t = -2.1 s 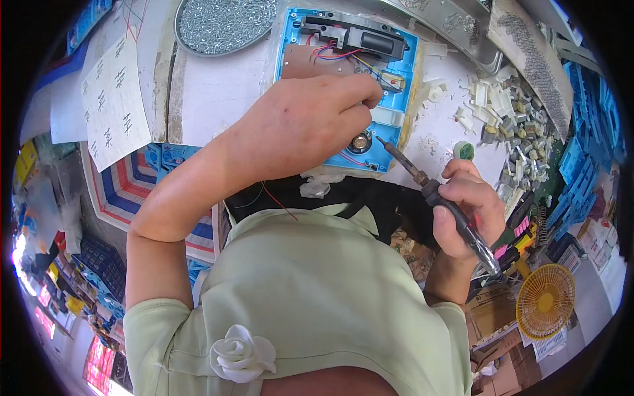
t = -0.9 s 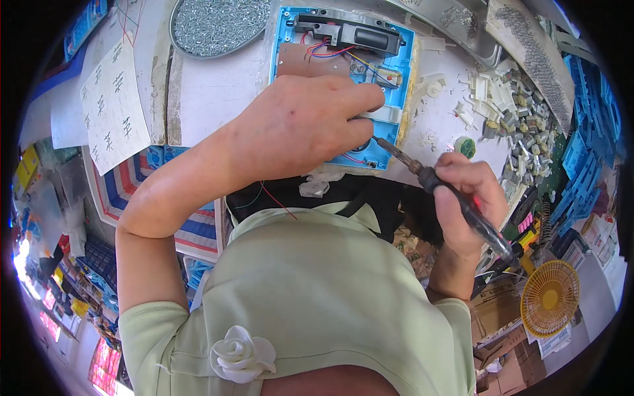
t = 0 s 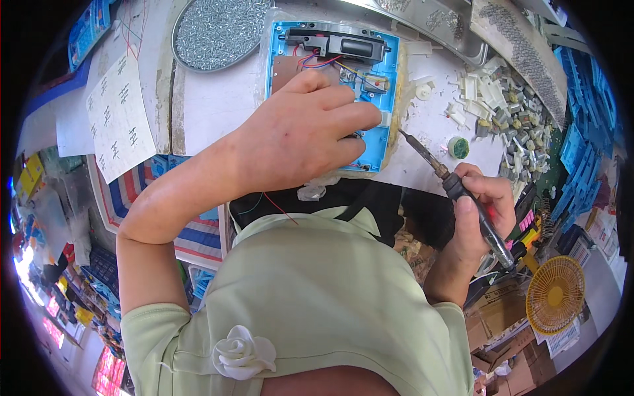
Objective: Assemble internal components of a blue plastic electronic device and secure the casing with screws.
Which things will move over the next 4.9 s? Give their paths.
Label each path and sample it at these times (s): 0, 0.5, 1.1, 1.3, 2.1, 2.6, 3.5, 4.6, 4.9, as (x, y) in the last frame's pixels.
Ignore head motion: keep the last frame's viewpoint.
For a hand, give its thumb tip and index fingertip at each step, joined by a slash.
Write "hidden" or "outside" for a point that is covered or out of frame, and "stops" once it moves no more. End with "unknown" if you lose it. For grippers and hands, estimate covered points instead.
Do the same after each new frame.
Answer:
soldering iron: (456, 188) (456, 187) (500, 206) (522, 241) hidden hidden hidden hidden hidden
left hand: (335, 156)/(354, 148) (347, 153)/(358, 135) (349, 86)/(365, 71) (353, 77)/(363, 65) (325, 77)/(344, 64) (328, 99)/(342, 88) (351, 97)/(372, 83) (334, 100)/(358, 71) (334, 104)/(354, 77)
right hand: (455, 200)/(468, 181) (456, 196)/(467, 179) (504, 216)/(511, 204) (529, 247)/(534, 240) (527, 244)/(525, 219) (382, 87)/(401, 91) (388, 85)/(406, 89) (502, 72)/(505, 73) (558, 137)/(561, 138)

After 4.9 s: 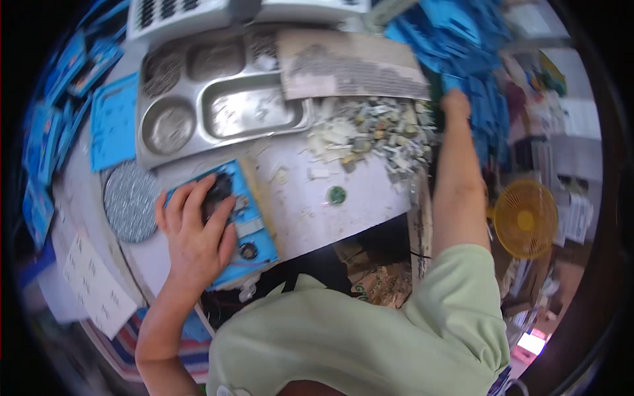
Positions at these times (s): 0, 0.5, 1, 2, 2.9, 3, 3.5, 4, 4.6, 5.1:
blue plastic back cover: (454, 85) (519, 95) (191, 205) (216, 228) (205, 237) stops
left hand: (228, 225)/(230, 200) (232, 218)/(236, 193) (165, 201)/(169, 163) (213, 251)/(177, 219) (132, 207)/(127, 202) (136, 206)/(132, 205) (128, 200)/(125, 204) (177, 203)/(169, 210) (173, 203)/(167, 206) (181, 201)/(174, 206)
right hand: (448, 99)/(453, 97) (528, 95)/(528, 92) (367, 61)/(321, 34) (271, 237)/(252, 201) (159, 184)/(154, 171) (149, 179)/(142, 172) (133, 171)/(140, 164) (236, 153)/(239, 149) (241, 151)/(244, 147) (208, 144)/(206, 136)

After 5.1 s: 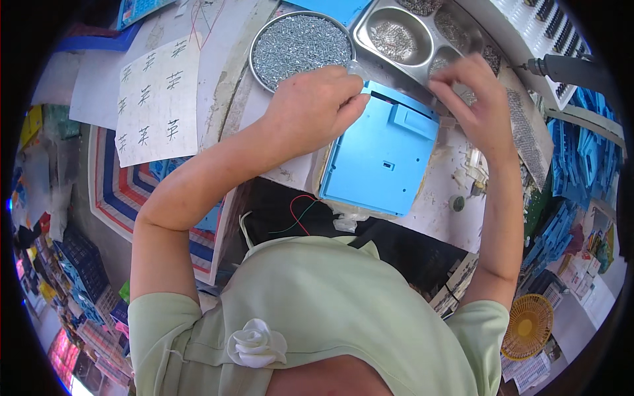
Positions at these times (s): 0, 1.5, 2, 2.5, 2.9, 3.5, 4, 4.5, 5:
gray electric screwdriver: (577, 71) (577, 71) (577, 71) (574, 135) (526, 253) (541, 224) (508, 293) (469, 303) (475, 288)
left hand: (359, 101)/(344, 98) (300, 67)/(290, 64) (326, 145)/(335, 139) (376, 190)/(385, 185) (379, 188)/(388, 179) (314, 53)/(306, 48) (322, 61)/(311, 55) (372, 191)/(376, 184) (370, 193)/(371, 186)
right hand: (429, 85)/(432, 79) (421, 182)/(422, 173) (427, 193)/(429, 177) unknown

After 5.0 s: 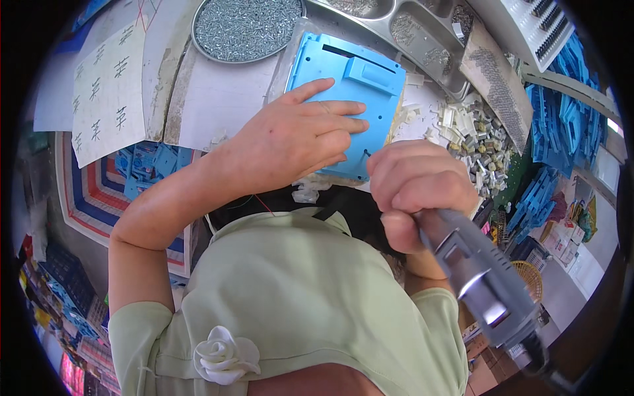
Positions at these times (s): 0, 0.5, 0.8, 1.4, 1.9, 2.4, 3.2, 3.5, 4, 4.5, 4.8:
gray electric screwdriver: (468, 262) (541, 147) (531, 80) (562, 83) outside outside outside outside outside outside (299, 82)
left hand: (331, 158)/(330, 149) (330, 163)/(330, 152) (331, 168)/(329, 157) (337, 136)/(329, 123) (300, 110)/(284, 107) (316, 130)/(304, 128) (317, 125)/(306, 125) (318, 127)/(304, 129) (318, 124)/(302, 128) (311, 118)/(310, 109) (293, 113)/(302, 100)
right hand: (398, 228)/(422, 189) (467, 125)/(476, 125) (465, 50)/(464, 52) (555, 262)/(549, 158) (562, 158)/(498, 50) outside outside outside outside (533, 24)/outside (563, 249)/(463, 60)

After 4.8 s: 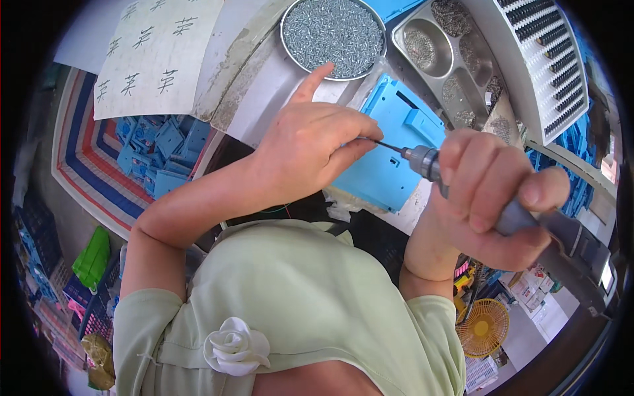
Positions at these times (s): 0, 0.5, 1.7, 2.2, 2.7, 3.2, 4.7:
gray electric screwdriver: (530, 223) (519, 214) (511, 239) (446, 269) (513, 239) (494, 254) (542, 212)
white paper sheet with handwritten characters: (154, 54) (154, 54) (154, 54) (154, 54) (154, 54) (154, 54) outside
left hand: (357, 142)/(373, 136) (338, 93)/(337, 81) (336, 167)/(348, 158) (294, 139)/(349, 114) (379, 170)/(402, 163) (373, 168)/(396, 159) unknown
right hand: (545, 267)/(535, 202) (496, 235)/(478, 169) (485, 291)/(475, 221) (333, 243)/(363, 224) (511, 218)/(523, 207) (483, 225)/(484, 215) (538, 206)/(547, 186)

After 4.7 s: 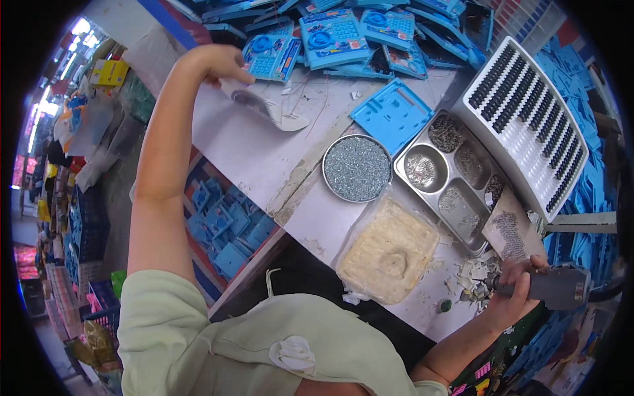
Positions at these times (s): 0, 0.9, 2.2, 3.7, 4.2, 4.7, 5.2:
gray electric screwdriver: (550, 287) (566, 255) (566, 255) (566, 255) (566, 255) hidden hidden
white paper sheet with handwritten characters: (267, 107) (256, 138) stops
blue device housing with electronics: hidden (348, 41) (391, 249) stops
left hand: (249, 84)/(236, 67) (338, 5)/(327, 10) (354, 285)/(371, 274) (332, 276)/(344, 270) (334, 277)/(343, 272) (332, 273)/(349, 268) (332, 273)/(348, 268)
right hand: (523, 277)/(534, 256) (518, 262)/(559, 259) (415, 258)/(421, 272) (535, 216)/(534, 215) (524, 116)/(523, 115) (399, 287)/(404, 281) (385, 286)/(391, 281)

